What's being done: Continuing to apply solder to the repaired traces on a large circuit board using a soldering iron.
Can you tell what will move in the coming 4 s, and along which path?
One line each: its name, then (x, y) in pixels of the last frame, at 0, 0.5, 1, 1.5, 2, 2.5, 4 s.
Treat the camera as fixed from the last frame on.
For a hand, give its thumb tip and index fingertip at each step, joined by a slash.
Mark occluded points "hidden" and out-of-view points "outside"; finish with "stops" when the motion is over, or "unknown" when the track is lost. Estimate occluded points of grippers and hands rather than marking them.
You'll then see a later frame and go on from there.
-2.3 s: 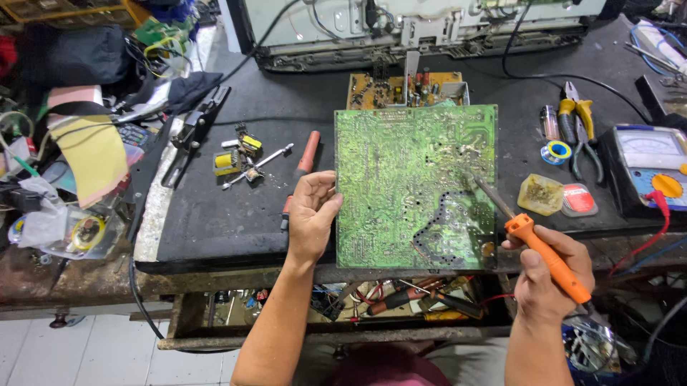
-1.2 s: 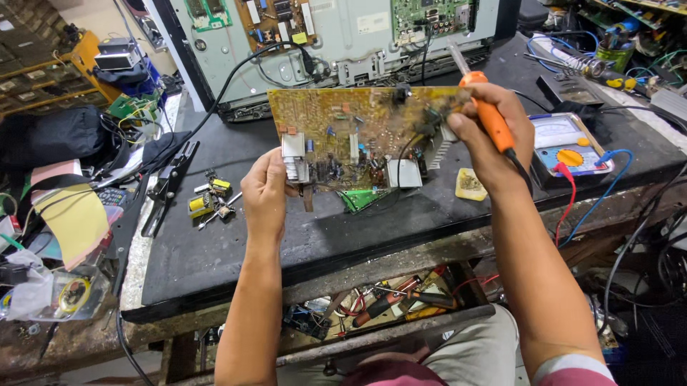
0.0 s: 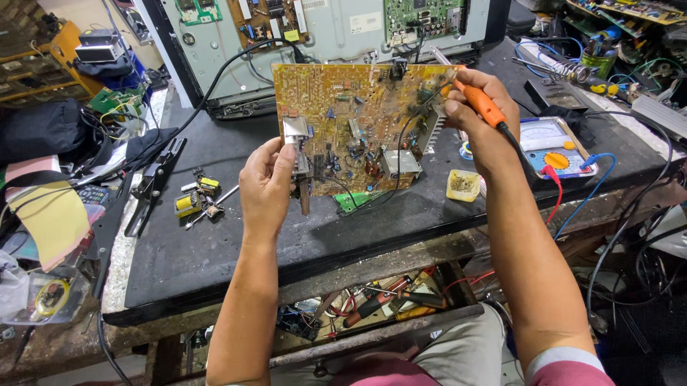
large green and tan circuit board: (360, 129) (362, 121) (365, 136) (366, 158) (365, 162) (371, 160) (374, 181)
orange-handled soldering iron: (474, 96) (494, 97) (486, 104) (479, 107) (481, 108) (487, 106) (481, 187)
left hand: (289, 149)/(286, 139) (285, 158)/(278, 134) (288, 151)/(285, 145) (278, 139)/(273, 181) (275, 142)/(271, 180) (283, 149)/(286, 175) (314, 229)/(301, 186)
right hand: (450, 104)/(460, 74) (467, 113)/(482, 80) (457, 115)/(469, 83) (451, 110)/(453, 90) (450, 113)/(455, 90) (458, 112)/(461, 86) (459, 220)/(478, 187)

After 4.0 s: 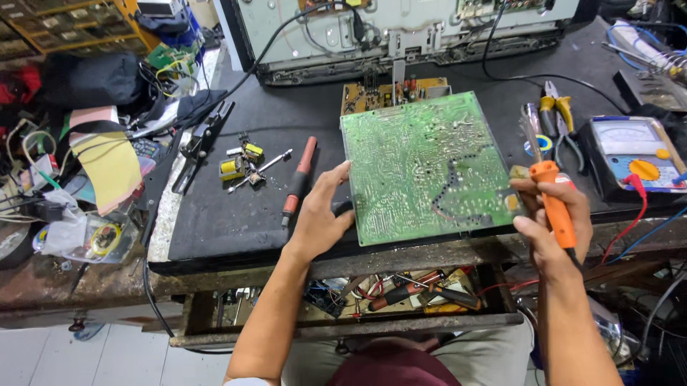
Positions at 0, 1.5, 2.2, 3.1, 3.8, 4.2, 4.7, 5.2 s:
large green and tan circuit board: (425, 168) (424, 174) (419, 177) (391, 173) stops
orange-handled soldering iron: (550, 190) (446, 233) (541, 217) (525, 243) (516, 251) (509, 255) (518, 253) (519, 238)
left hand: (353, 211)/(346, 164) (367, 219)/(354, 178) (369, 221)/(354, 175) (345, 208)/(319, 163) (347, 209)/(326, 165) stops
right hand: (516, 223)/(546, 189) (449, 242)/(455, 225) (549, 233)/(550, 211) (519, 250)/(530, 234) (517, 259)/(523, 249) (508, 261)/(518, 250) (522, 261)/(527, 248) (526, 246)/(526, 233)

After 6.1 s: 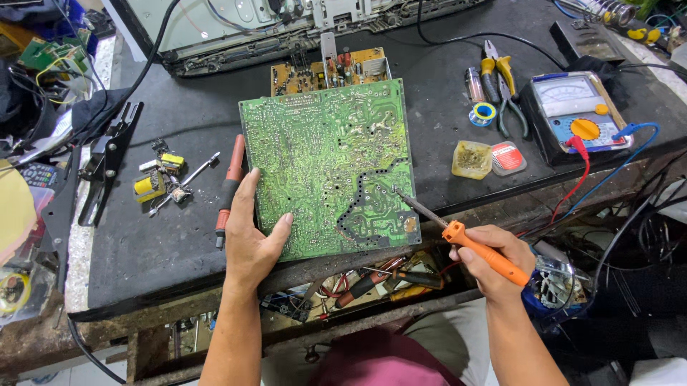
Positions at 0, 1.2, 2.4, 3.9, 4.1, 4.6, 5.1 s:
orange-handled soldering iron: (464, 239) (538, 166) (471, 234) (466, 236) (466, 236) (465, 228) (433, 244)
red and black desoldering pump: (230, 190) (230, 190) (217, 211) (237, 204) (238, 204) (240, 204) (245, 200)
left hand: (291, 217)/(257, 172) (261, 210)/(236, 181) (232, 190)/(227, 189) (279, 214)/(248, 184) stops
right hand: (460, 251)/(471, 234) (535, 158)/(536, 160) (474, 240)/(480, 228) (468, 244)/(477, 232) (467, 244)/(476, 232) (468, 240)/(472, 222) (429, 262)/(440, 245)

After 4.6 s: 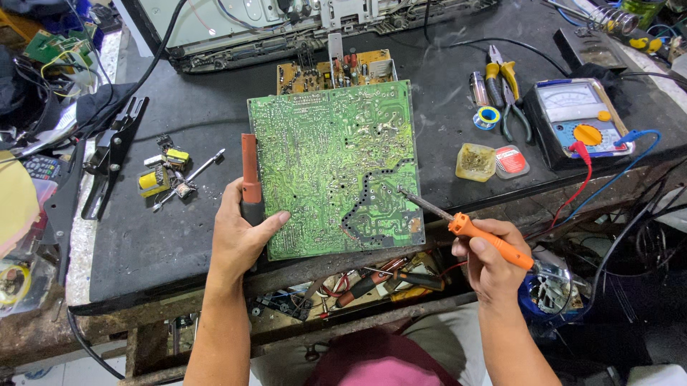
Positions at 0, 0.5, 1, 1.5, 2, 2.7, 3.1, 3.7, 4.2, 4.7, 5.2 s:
orange-handled soldering iron: (469, 229) (437, 245) (473, 241) (467, 237) (468, 235) (470, 234) (468, 237) (467, 235) (469, 230) (477, 217) (489, 173)
right hand: (472, 241)/(476, 224) (433, 263)/(445, 245) (472, 249)/(483, 237) (465, 244)/(474, 229) (474, 250)/(477, 229) (471, 243)/(479, 228) (469, 245)/(479, 232) (467, 248)/(477, 234) (469, 241)/(477, 227) (479, 230)/(485, 212) (493, 193)/(483, 172)

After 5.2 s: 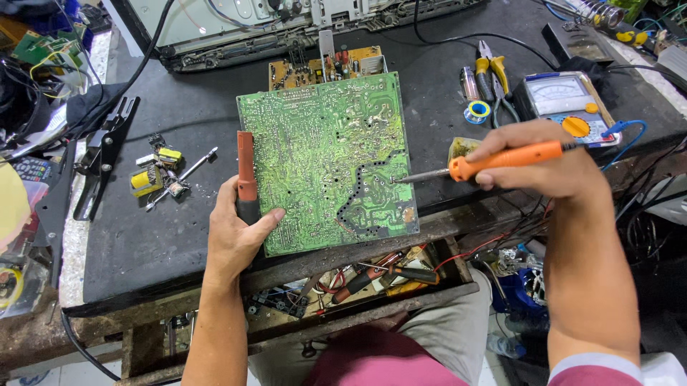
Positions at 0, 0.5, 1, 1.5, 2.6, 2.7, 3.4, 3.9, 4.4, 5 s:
orange-handled soldering iron: (478, 165) (461, 141) (461, 136) (476, 197) (456, 232) (456, 231) (455, 233) (456, 229) (484, 224) (462, 231)
right hand: (483, 185)/(472, 164) (462, 157)/(447, 149) (458, 150)/(448, 140) (480, 205)/(478, 193) (455, 243)/(465, 226) (454, 242)/(464, 225) (452, 245)/(465, 227) (453, 239)/(464, 222) (486, 234)/(496, 219) (462, 239)/(472, 225)

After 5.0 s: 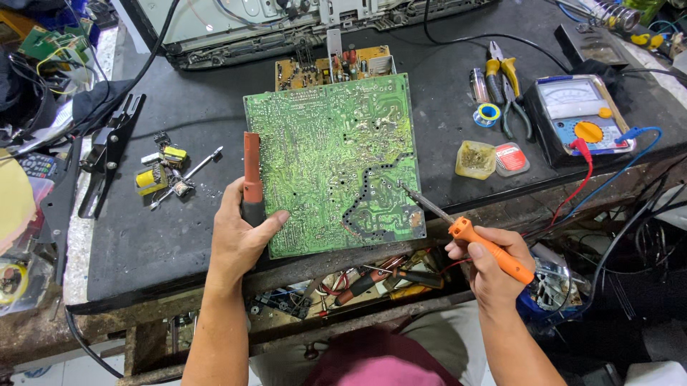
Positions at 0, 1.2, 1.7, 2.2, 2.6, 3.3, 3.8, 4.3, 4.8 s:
orange-handled soldering iron: (470, 236) (458, 243) (465, 232) (459, 240) (450, 248) (456, 245) stops
red and black desoldering pump: (253, 196) (253, 197) (254, 196) (254, 196) (253, 198) (301, 211) (319, 221) (327, 231) (340, 203)
left hand: (284, 213)/(254, 180) (285, 213)/(254, 181) (285, 211)/(255, 179) (285, 212)/(255, 180) (264, 199)/(255, 181) (299, 214)/(314, 186) (292, 221)/(347, 239) (313, 214)/(346, 241) (356, 201)/(358, 193)
right hand: (470, 244)/(481, 229) (454, 252)/(467, 237) (468, 242)/(475, 225) (454, 250)/(469, 233) (439, 256)/(458, 241) (447, 254)/(464, 237) stops

